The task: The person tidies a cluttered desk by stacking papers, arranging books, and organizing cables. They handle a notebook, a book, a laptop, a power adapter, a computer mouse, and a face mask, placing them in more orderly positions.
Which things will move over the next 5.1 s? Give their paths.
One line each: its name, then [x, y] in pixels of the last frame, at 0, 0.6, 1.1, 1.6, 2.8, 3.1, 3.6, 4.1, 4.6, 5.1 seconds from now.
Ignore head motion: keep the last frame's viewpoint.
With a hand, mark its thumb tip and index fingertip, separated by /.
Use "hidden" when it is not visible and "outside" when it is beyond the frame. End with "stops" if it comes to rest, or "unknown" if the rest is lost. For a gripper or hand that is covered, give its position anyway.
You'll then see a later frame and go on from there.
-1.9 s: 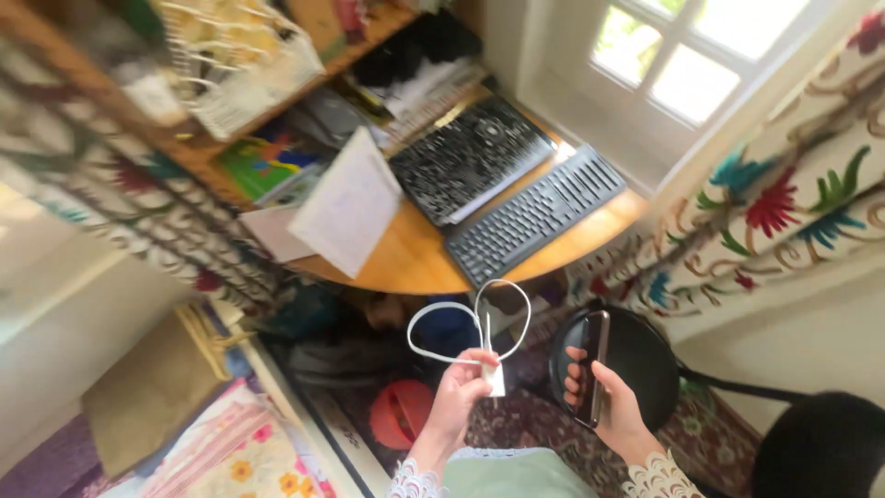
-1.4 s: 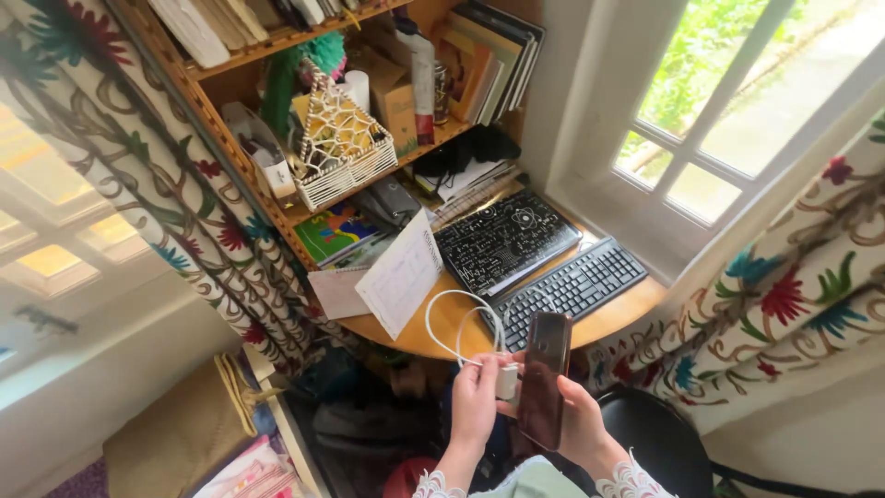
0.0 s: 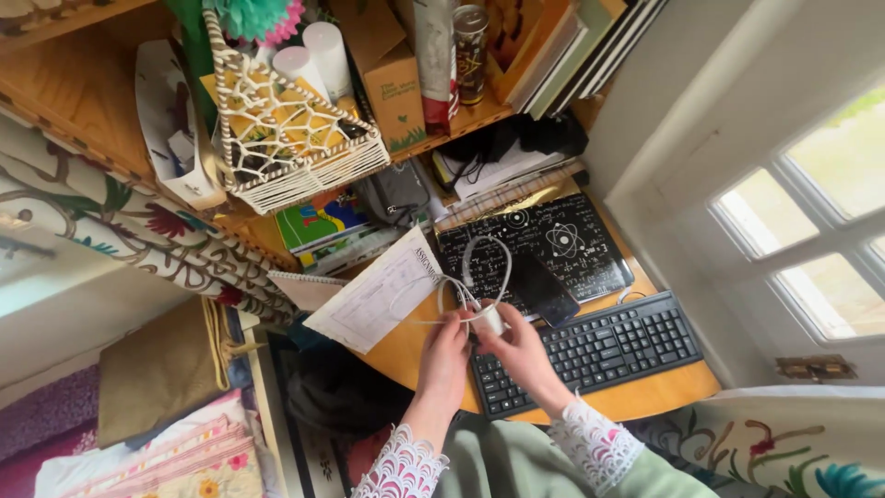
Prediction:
white power adapter with cable: [487, 321] [590, 273] [522, 325] [496, 357] [494, 306] [481, 333] [494, 343] [533, 267] [495, 326] [540, 280]
left hand: [454, 315]/[461, 314] [364, 342]/[374, 351] [395, 328]/[369, 254] [441, 345]/[443, 341] [485, 368]/[483, 364] [484, 331]/[464, 321] [448, 317]/[454, 311] [500, 348]/[496, 352] [483, 302]/[479, 312] [517, 342]/[508, 344]
right hand: [481, 336]/[486, 302] [581, 286]/[613, 250] [530, 344]/[529, 305] [498, 380]/[506, 340] [489, 324]/[502, 293] [494, 329]/[477, 295] [498, 364]/[498, 302] [531, 280]/[549, 263] [495, 343]/[507, 309] [550, 294]/[560, 277]

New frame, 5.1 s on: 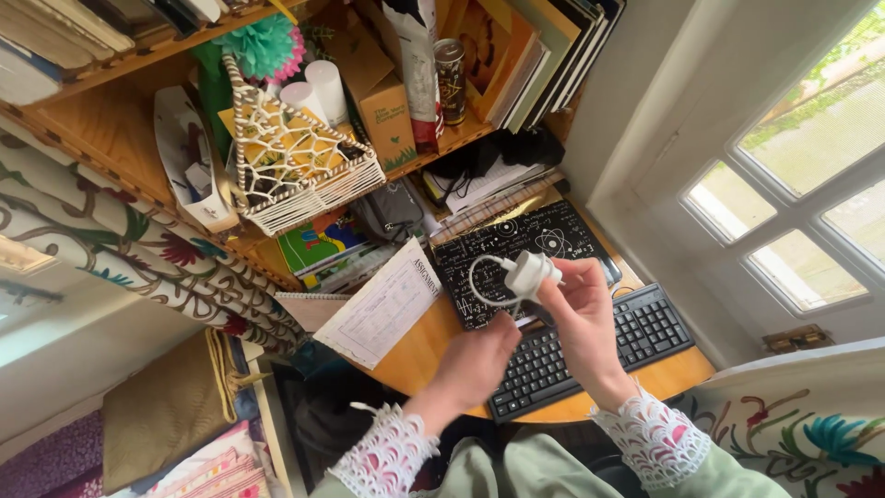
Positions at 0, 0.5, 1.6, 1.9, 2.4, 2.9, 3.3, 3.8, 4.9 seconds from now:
white power adapter with cable: [530, 274] [519, 298] [537, 287] [510, 354] [535, 302] [531, 344] [536, 322] [515, 356] [518, 322]
left hand: [514, 334]/[507, 338] [478, 333]/[475, 340] [517, 347]/[511, 352] [492, 329]/[479, 336] [512, 349]/[504, 352] [503, 325]/[513, 338] [502, 362]/[507, 366] [503, 363]/[495, 345] [491, 322]/[495, 312]
right hand: [539, 284]/[547, 269] [518, 316]/[532, 292] [536, 307]/[559, 291] [520, 362]/[522, 343] [537, 316]/[557, 300] [539, 349]/[547, 330] [540, 333]/[556, 317] [519, 368]/[524, 344] [525, 326]/[531, 311]

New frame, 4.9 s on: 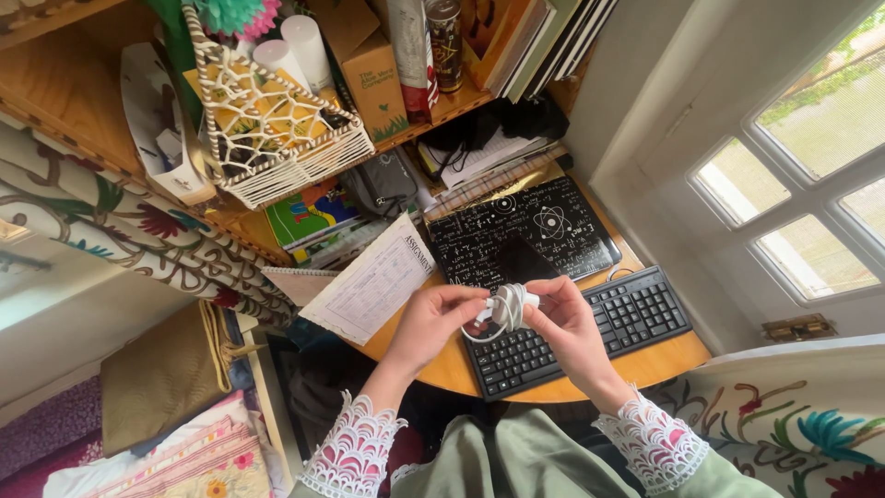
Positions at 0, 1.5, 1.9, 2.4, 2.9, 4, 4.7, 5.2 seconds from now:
white power adapter with cable: [512, 306] [504, 294] [467, 275] [151, 122] [151, 132] [162, 135] stops
black face mask: [463, 133] [463, 133] [463, 133] [463, 133] [463, 133] [463, 133] [471, 140] [509, 205]
left hand: [483, 305]/[488, 294] [446, 283]/[470, 292] [442, 311]/[458, 311] [351, 354]/[377, 357] [271, 371]/[304, 364] [416, 317]/[434, 323] [446, 287]/[461, 292] [457, 247]/[456, 262]
right hand: [519, 310]/[526, 294] [510, 295]/[511, 277] [478, 274]/[466, 265] [154, 135]/[171, 104] [154, 145]/[165, 117] [511, 307]/[503, 295] [454, 162]/[446, 162] [484, 282]/[472, 265]

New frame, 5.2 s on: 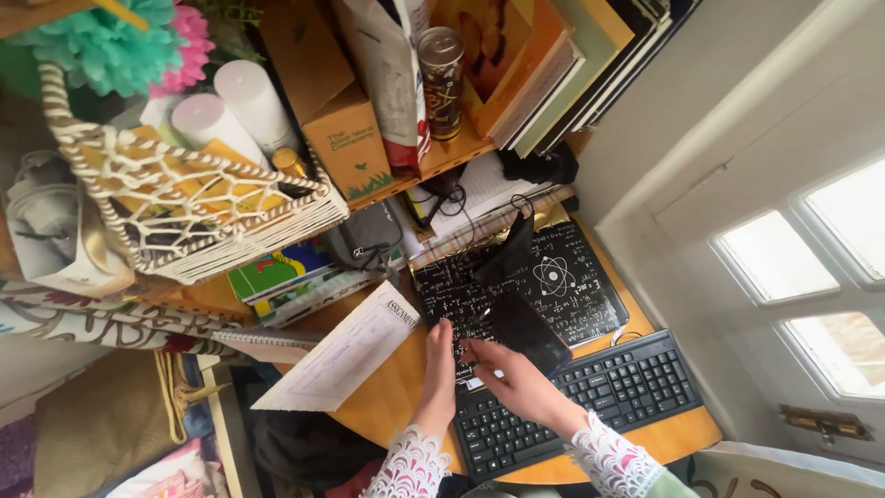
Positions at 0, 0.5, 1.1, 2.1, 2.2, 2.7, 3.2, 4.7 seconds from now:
red and gray wired mouse: hidden [473, 175] [510, 327] outside outside outside outside outside
left hand: [446, 321]/[445, 326] [478, 372]/[481, 391] [433, 405]/[384, 363] outside outside outside outside outside
right hand: [477, 369]/[463, 342] [454, 182]/[475, 164] [521, 305]/[517, 312] outside outside outside outside outside

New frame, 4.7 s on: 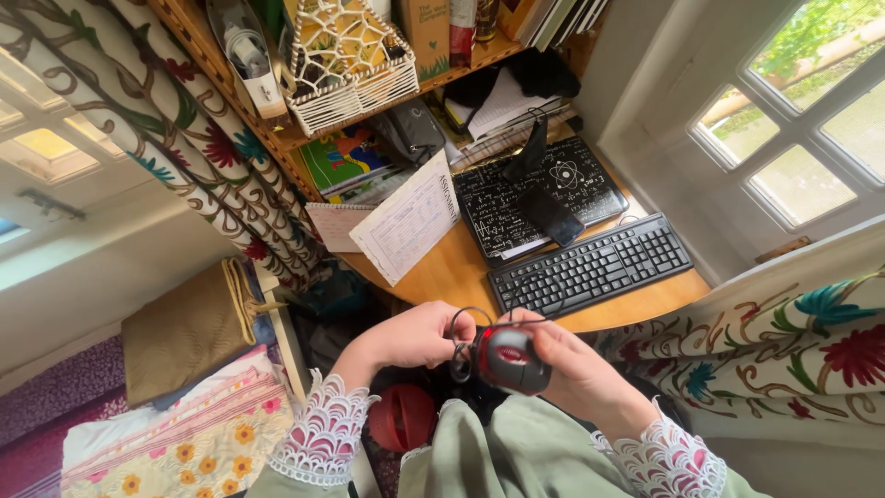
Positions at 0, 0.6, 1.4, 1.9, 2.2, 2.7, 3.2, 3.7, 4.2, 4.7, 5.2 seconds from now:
red and gray wired mouse: [512, 360] [493, 373] [524, 333] [513, 334] [489, 370] [530, 293] [514, 312] [514, 307] [499, 341] [520, 302] [530, 267]
left hand: [474, 353]/[461, 354] [463, 328]/[453, 336] [503, 331]/[492, 329] [485, 352]/[462, 365] [469, 327]/[440, 337] [520, 346]/[512, 378] [484, 318]/[473, 330] [503, 344]/[497, 363] [471, 328]/[478, 325] [508, 317]/[509, 277] [504, 267]/[486, 229]
right hand: [539, 337]/[501, 336] [497, 363]/[476, 349] [519, 318]/[512, 296] [540, 308]/[506, 293] [481, 371]/[470, 345] [555, 276]/[559, 273] [500, 316]/[514, 299] [535, 285]/[518, 276] [481, 345]/[496, 313] [504, 307]/[498, 281] [544, 247]/[540, 242]

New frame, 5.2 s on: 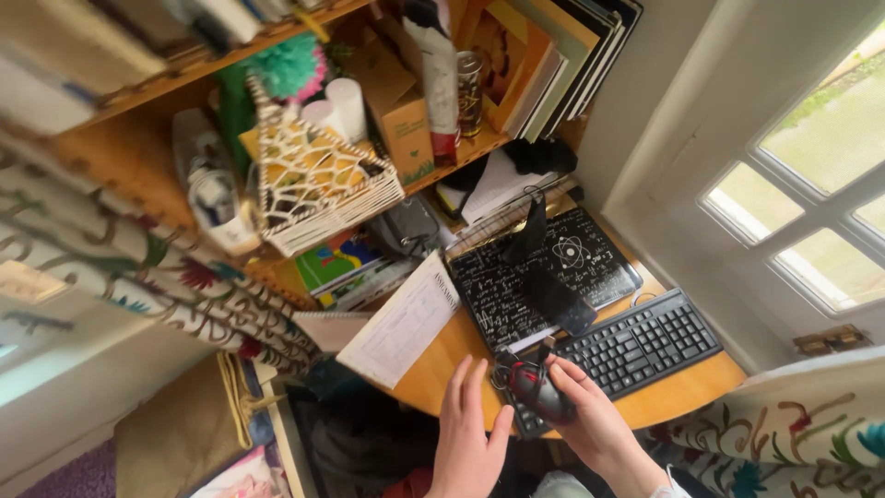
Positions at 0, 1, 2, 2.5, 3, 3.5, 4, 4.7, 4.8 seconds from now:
red and gray wired mouse: [539, 391] [593, 283] [619, 328] [630, 342] [636, 328] [623, 339] [618, 339] [626, 335] [628, 337]
black face mask: [527, 232] [527, 232] [585, 189] [632, 179] stops
black face mask: [543, 156] [543, 156] [563, 166] [634, 214] stops
black face mask: [466, 176] [488, 166] [498, 177] [511, 158] [613, 219] [624, 194] stops
black computer mouse: hidden hidden hidden hidden hidden [537, 175] [593, 271] stops
thin black cable: hidden hidden hidden hidden [519, 144] [519, 144] [519, 144] [588, 219] hidden
left hand: [508, 407]/[485, 361] [492, 184]/[471, 164] [540, 224]/[547, 219] [510, 192]/[505, 184] [585, 232]/[567, 230] [529, 196]/[518, 167] [544, 218]/[528, 210] [573, 261]/[544, 272] [564, 239]/[540, 235]
right hand: [553, 368]/[547, 360] [607, 267]/[602, 264] [634, 314]/[631, 307] [646, 329]/[644, 321] [651, 317]/[651, 310] [635, 326]/[636, 320] [633, 326]/[632, 319] [642, 323]/[642, 316] [644, 324]/[644, 316]

